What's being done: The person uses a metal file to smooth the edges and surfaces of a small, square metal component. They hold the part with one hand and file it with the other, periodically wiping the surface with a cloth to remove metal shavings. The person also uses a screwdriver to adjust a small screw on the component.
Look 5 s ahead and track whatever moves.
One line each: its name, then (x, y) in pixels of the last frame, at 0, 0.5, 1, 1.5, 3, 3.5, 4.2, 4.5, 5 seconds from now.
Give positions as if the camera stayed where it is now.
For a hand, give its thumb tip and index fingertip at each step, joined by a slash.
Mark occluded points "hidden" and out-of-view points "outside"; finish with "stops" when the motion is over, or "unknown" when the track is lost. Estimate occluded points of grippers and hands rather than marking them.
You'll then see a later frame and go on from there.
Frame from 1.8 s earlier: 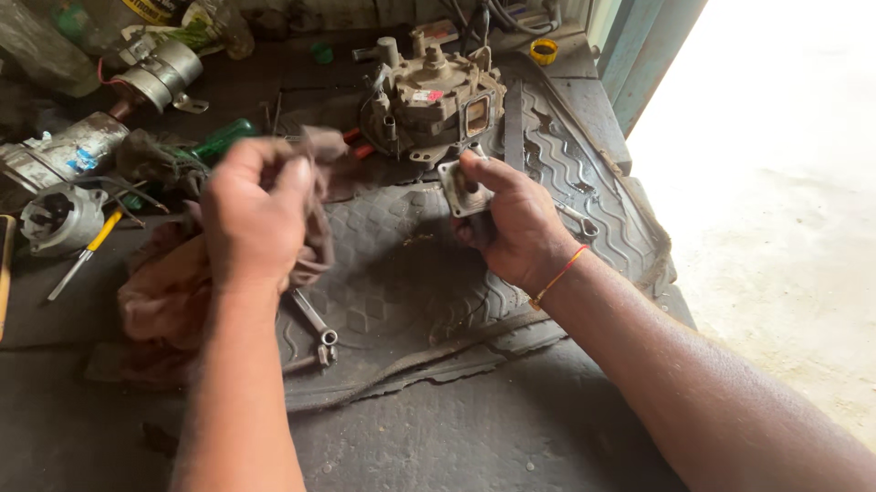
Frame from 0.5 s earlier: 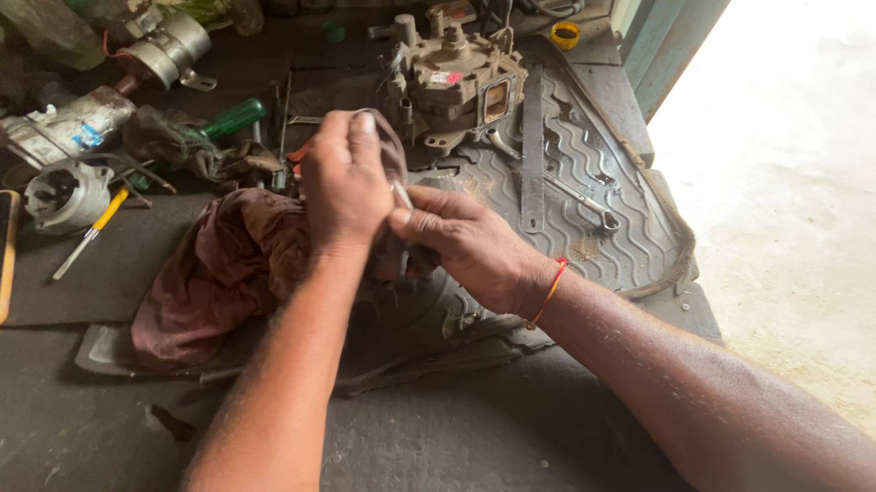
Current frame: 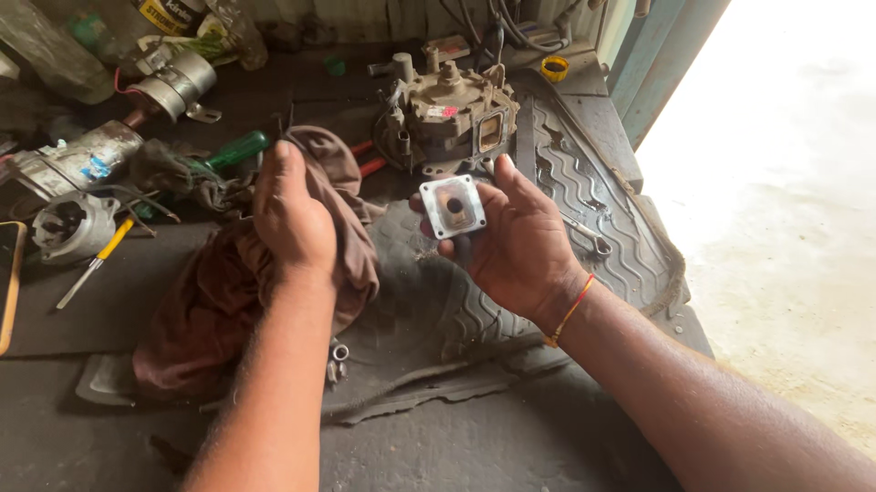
small square metal component: (453, 206) (469, 203) (458, 207) (474, 192) (450, 233) (457, 234) (462, 238) (465, 236) (452, 220)
reddish-brown cloth rag: (233, 280) (260, 282) (228, 285) (234, 274) stops
flat hacksaw blade (file): (526, 137) (526, 137) (526, 137) (526, 137) (529, 151) (536, 146) (511, 157) (479, 181) (630, 324)
left hand: (278, 141)/(308, 145) (453, 204)/(444, 161) (347, 145)/(342, 140) (235, 149)/(161, 97) (440, 203)/(449, 220) (446, 232)/(457, 223) (453, 269)/(467, 223) (457, 266)/(468, 208) (458, 255)/(455, 199)
right hand: (508, 151)/(433, 182) (510, 145)/(433, 172) (508, 145)/(440, 180) (526, 145)/(470, 154) (521, 205)/(548, 173) (548, 189)/(539, 160) (546, 131)/(547, 118) (528, 144)/(519, 135) (485, 244)/(475, 209)

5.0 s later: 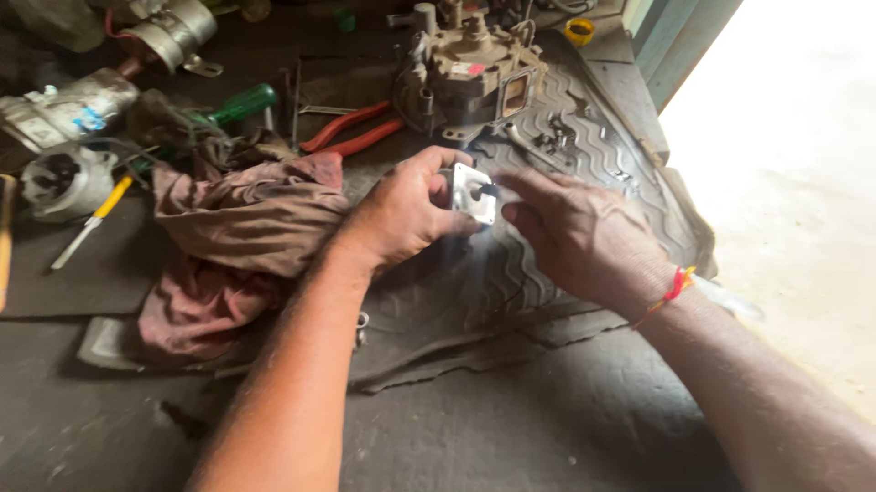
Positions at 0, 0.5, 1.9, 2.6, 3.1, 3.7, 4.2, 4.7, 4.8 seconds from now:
flat hacksaw blade (file): (705, 290) (700, 284) (696, 281) (706, 284) (693, 266) (683, 263) (741, 297) (721, 268) (736, 273)
right hand: (511, 218)/(500, 182) (512, 226)/(502, 214) (502, 219)/(494, 219) (498, 211)/(489, 206) (504, 202)/(499, 207) (496, 194)/(483, 192) (514, 232)/(504, 231) (524, 202)/(515, 200) (530, 213)/(519, 210)

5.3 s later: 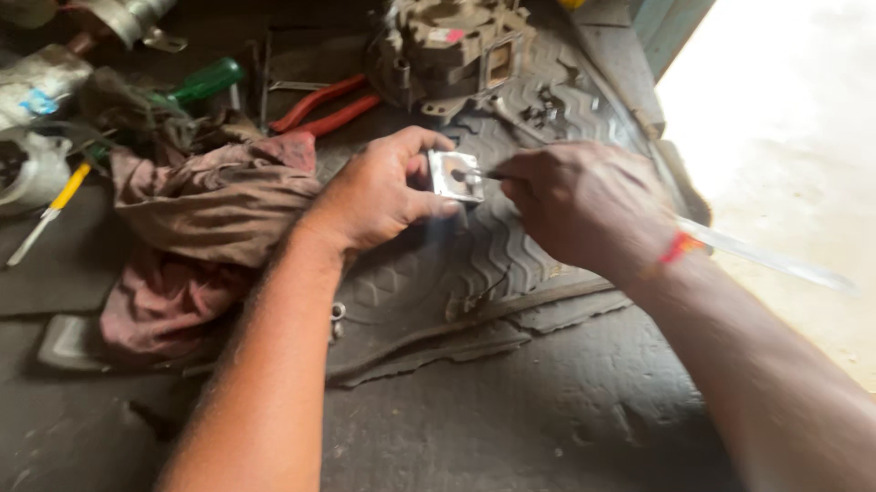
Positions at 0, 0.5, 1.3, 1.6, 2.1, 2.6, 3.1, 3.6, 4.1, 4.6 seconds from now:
flat hacksaw blade (file): (719, 242) (722, 242) (710, 233) (715, 234) (704, 243) (692, 252) (684, 238) (713, 236) (693, 224) (695, 226)
left hand: (453, 213)/(456, 158) (452, 209)/(461, 150) (449, 210)/(462, 159) (446, 210)/(460, 156) (446, 207)/(456, 143) (447, 212)/(454, 154) (458, 213)/(462, 158) (433, 214)/(454, 151) stops
right hand: (507, 184)/(500, 180) (510, 181)/(500, 176) (500, 185)/(491, 175) (502, 185)/(492, 174) (489, 195)/(478, 183) (471, 201)/(469, 195) (482, 187)/(477, 181) (490, 212)/(477, 204) (477, 210)/(465, 195) (480, 211)/(472, 200)

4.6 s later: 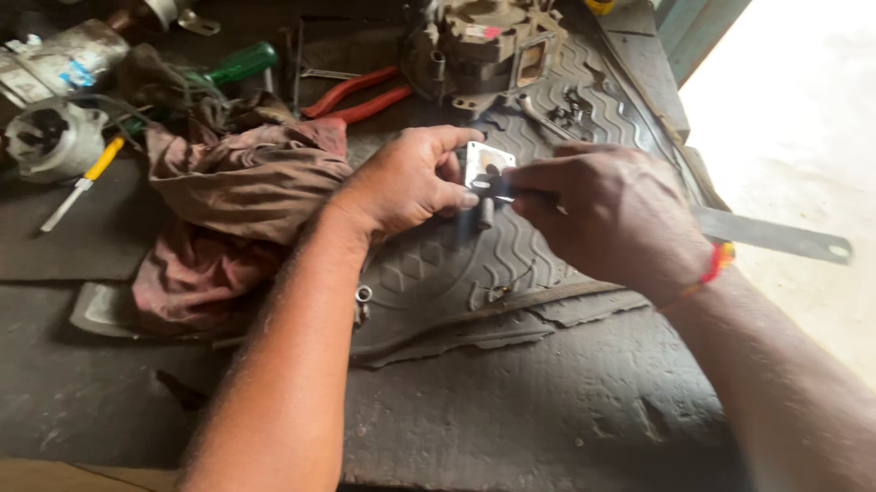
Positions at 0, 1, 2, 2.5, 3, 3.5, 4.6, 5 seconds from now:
flat hacksaw blade (file): (732, 227) (727, 230) (708, 213) (711, 211) (721, 217) (743, 208) (762, 198) (762, 215)
left hand: (472, 203)/(483, 140) (472, 205)/(485, 145) (472, 203)/(485, 142) (472, 204)/(485, 144) (473, 208)/(486, 144) (482, 198)/(488, 144) (478, 200)/(488, 150) (477, 186)/(490, 130)
right hand: (517, 201)/(508, 190) (517, 189)/(509, 173) (512, 181)/(506, 160) (514, 183)/(505, 163) (521, 192)/(507, 177) (546, 206)/(530, 188) (552, 208)/(540, 191) (569, 184)/(558, 170)

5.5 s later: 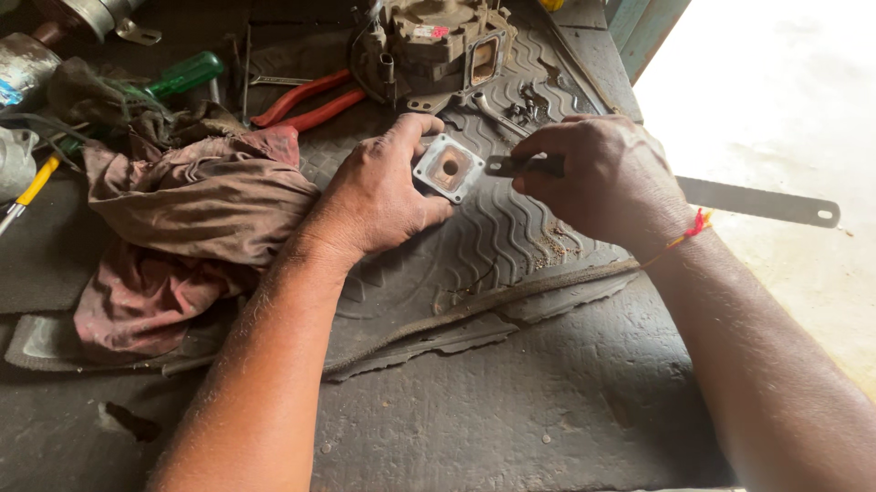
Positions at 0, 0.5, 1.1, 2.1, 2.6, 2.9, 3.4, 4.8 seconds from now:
flat hacksaw blade (file): (706, 194) (713, 175) (686, 183) (681, 188) (721, 187) (717, 188) (712, 189) (706, 181)
left hand: (447, 205)/(436, 126) (439, 195)/(449, 139) (445, 198)/(450, 143) (435, 197)/(447, 141) (439, 190)/(438, 155) (433, 180)/(439, 169) (452, 183)/(439, 165) (462, 181)/(448, 169)
right hand: (516, 181)/(516, 165) (518, 192)/(517, 173) (499, 206)/(502, 192) (486, 205)/(485, 194) (523, 179)/(524, 157) (525, 173)/(525, 153) (517, 164)/(519, 141) (506, 163)/(507, 145)

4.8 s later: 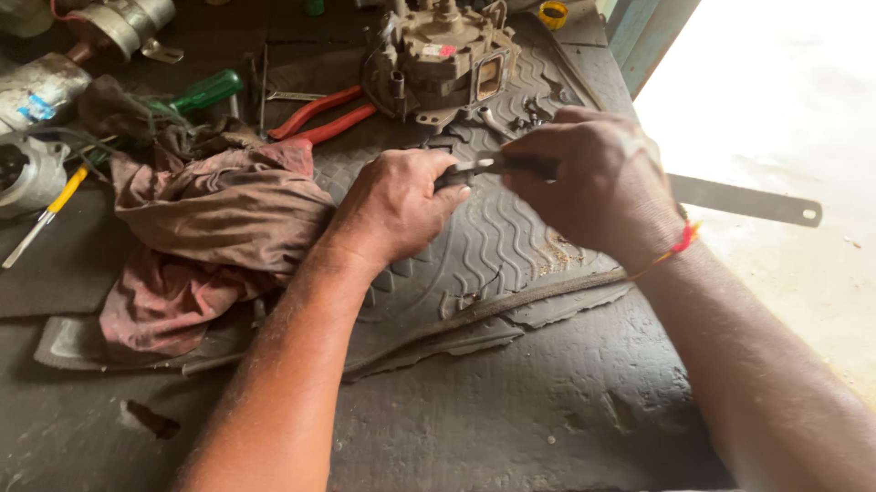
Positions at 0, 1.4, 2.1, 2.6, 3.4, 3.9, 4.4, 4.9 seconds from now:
flat hacksaw blade (file): (698, 193) (689, 198) (690, 211) (674, 250) (671, 245) (674, 246) (666, 241) (666, 234)
left hand: (467, 190)/(454, 179) (465, 189)/(448, 183) (461, 189)/(440, 180) (467, 188)/(441, 187) stops
right hand: (509, 174)/(510, 157) (501, 173)/(505, 158) (520, 157)/(532, 138) (497, 170)/(492, 136) (487, 172)/(479, 149) (497, 163)/(494, 131) (485, 163)/(476, 140) (482, 159)/(475, 134)

